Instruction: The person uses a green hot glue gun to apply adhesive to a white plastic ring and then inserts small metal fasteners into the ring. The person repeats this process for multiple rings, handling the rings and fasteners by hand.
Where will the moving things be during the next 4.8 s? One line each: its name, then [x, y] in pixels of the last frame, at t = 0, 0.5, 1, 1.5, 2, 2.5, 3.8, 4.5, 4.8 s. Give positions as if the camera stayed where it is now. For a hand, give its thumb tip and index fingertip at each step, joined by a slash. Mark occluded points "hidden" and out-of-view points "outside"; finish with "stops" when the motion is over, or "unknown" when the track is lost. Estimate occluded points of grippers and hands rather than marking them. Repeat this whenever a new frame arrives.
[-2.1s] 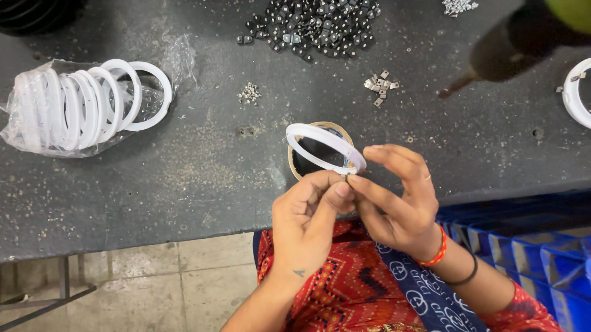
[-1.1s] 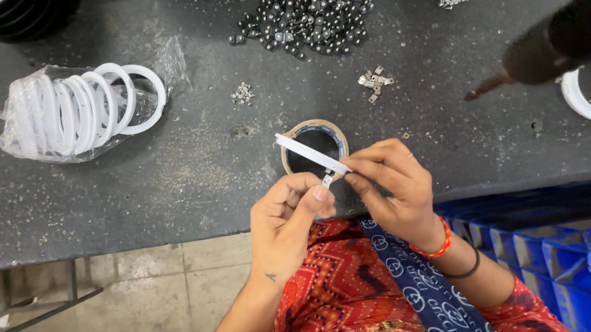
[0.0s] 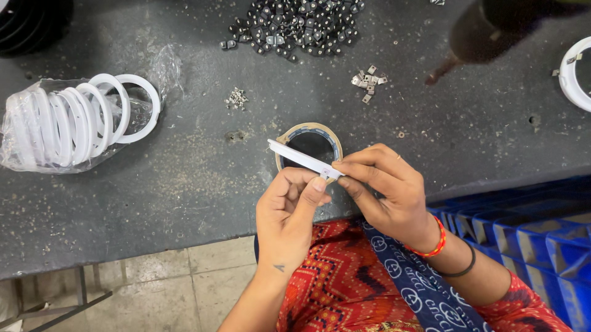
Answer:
white plastic ring: [306, 160] [304, 159] [302, 157] [306, 158] [307, 158] [304, 160] [295, 158] stops
right hand: [340, 179]/[338, 165] [339, 179]/[337, 165] [337, 177]/[336, 164] [355, 176]/[362, 164] [350, 201]/[349, 195] [366, 202]/[369, 190] [326, 180]/[320, 167] [323, 174]/[320, 161] [326, 165]/[321, 157]

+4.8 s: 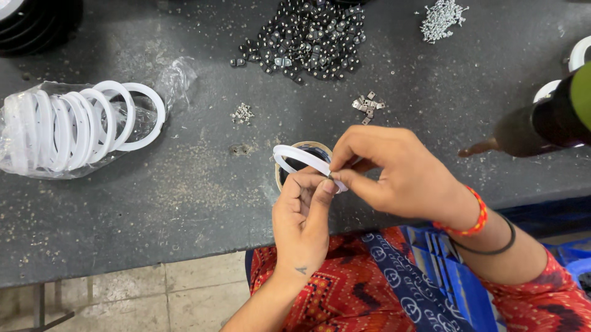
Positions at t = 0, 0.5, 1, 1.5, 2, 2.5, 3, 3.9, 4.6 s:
white plastic ring: [309, 168] [312, 160] [293, 149] [296, 152] [299, 153] stops
green electric screwdriver: [561, 115] [561, 115] [561, 115] [561, 115] [561, 115] [557, 66] [498, 103] [481, 96] [482, 94]
left hand: [327, 184]/[330, 183] [333, 169]/[332, 170] [317, 164]/[320, 166] [320, 164]/[320, 166] [322, 165]/[324, 166] stops
right hand: [342, 174]/[338, 166] [338, 165]/[333, 152] [336, 155]/[334, 144] [335, 157]/[337, 148] [337, 158]/[336, 147] [451, 129]/[478, 115] [448, 110]/[456, 93] [413, 107]/[420, 82] [393, 111]/[413, 85]

